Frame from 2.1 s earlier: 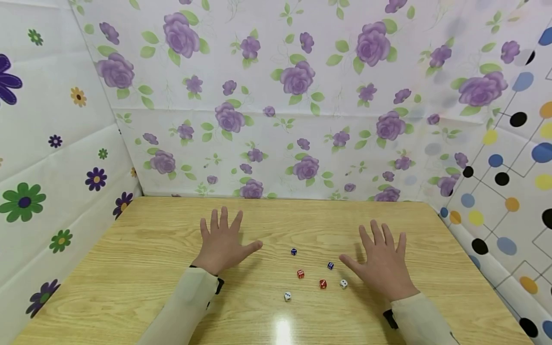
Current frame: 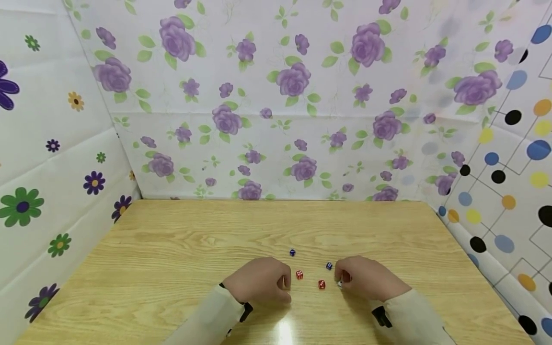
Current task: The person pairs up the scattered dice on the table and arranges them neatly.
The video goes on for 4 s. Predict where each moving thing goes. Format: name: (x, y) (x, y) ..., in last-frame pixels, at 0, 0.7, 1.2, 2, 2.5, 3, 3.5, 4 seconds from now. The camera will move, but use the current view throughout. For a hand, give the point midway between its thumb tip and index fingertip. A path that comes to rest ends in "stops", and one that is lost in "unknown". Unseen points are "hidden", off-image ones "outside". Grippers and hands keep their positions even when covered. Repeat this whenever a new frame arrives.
white die: (286, 296) (287, 294) (286, 287) (285, 271) (284, 271) (284, 278) (286, 294) (289, 304)
white die: (341, 283) (338, 281) (336, 276) (338, 266) (337, 267) (336, 274) (334, 290) (331, 302)
left hand: (284, 291) (282, 293) (282, 286) (280, 270) (281, 269) (281, 276) (282, 293) (284, 301)
right hand: (333, 281) (332, 279) (332, 275) (332, 264) (331, 266) (330, 274) (329, 288) (329, 298)

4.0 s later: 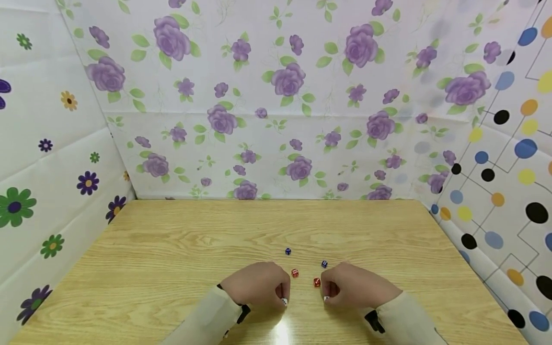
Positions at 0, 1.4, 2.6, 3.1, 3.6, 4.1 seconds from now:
white die: (326, 299) (321, 300) (313, 303) (307, 307) (301, 309) (301, 309)
right hand: (324, 296) (318, 297) (310, 301) (304, 306) (298, 308) (298, 307)

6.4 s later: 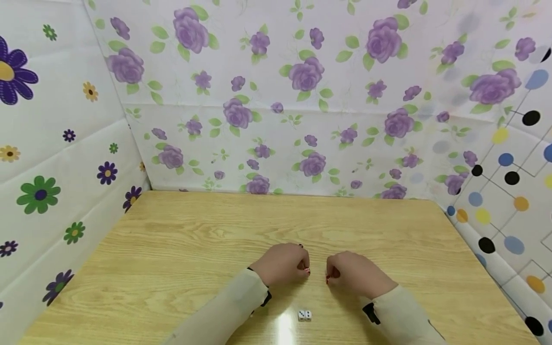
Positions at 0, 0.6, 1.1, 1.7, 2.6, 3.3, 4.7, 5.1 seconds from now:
red die: (307, 270) (303, 277) (299, 280) (299, 278) (300, 279) (302, 280) stops
red die: (328, 279) (327, 280) (327, 280) (322, 276) (319, 279) (318, 280) (313, 281) (310, 283)
left hand: (303, 271) (298, 277) (293, 279) (295, 277) (295, 279) (297, 280) stops
right hand: (324, 278) (324, 278) (324, 279) (320, 276) (319, 276) (315, 278) (311, 280) (307, 282)

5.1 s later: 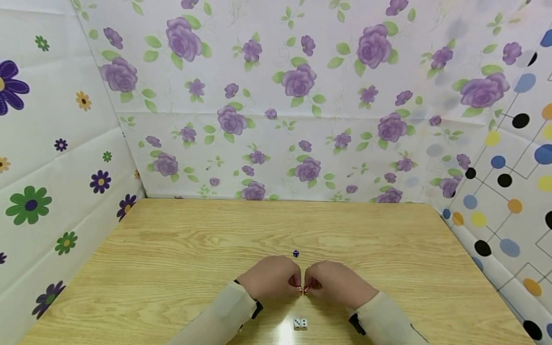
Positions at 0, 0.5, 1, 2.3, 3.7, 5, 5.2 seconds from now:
blue die: hidden hidden hidden (332, 268) hidden (325, 261) (322, 261)
left hand: (295, 289) (297, 289) (298, 288) (293, 250) (282, 260) (289, 262) (289, 263)
right hand: (302, 289) (300, 289) (303, 289) (327, 267) (322, 265) (320, 260) (318, 260)

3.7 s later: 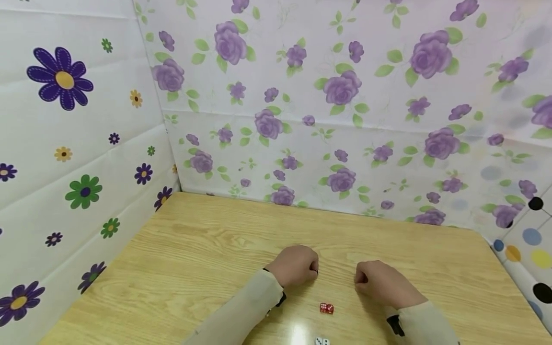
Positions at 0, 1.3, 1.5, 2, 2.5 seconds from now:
blue die: (317, 273) (320, 274) (321, 276) (326, 277) (327, 278)
blue die: hidden (354, 278) (351, 278) (341, 279) (334, 279)
left hand: (308, 272) (315, 274) (316, 275) (320, 276) (321, 275)
right hand: (351, 283) (348, 277) (346, 277) (337, 277) (331, 276)

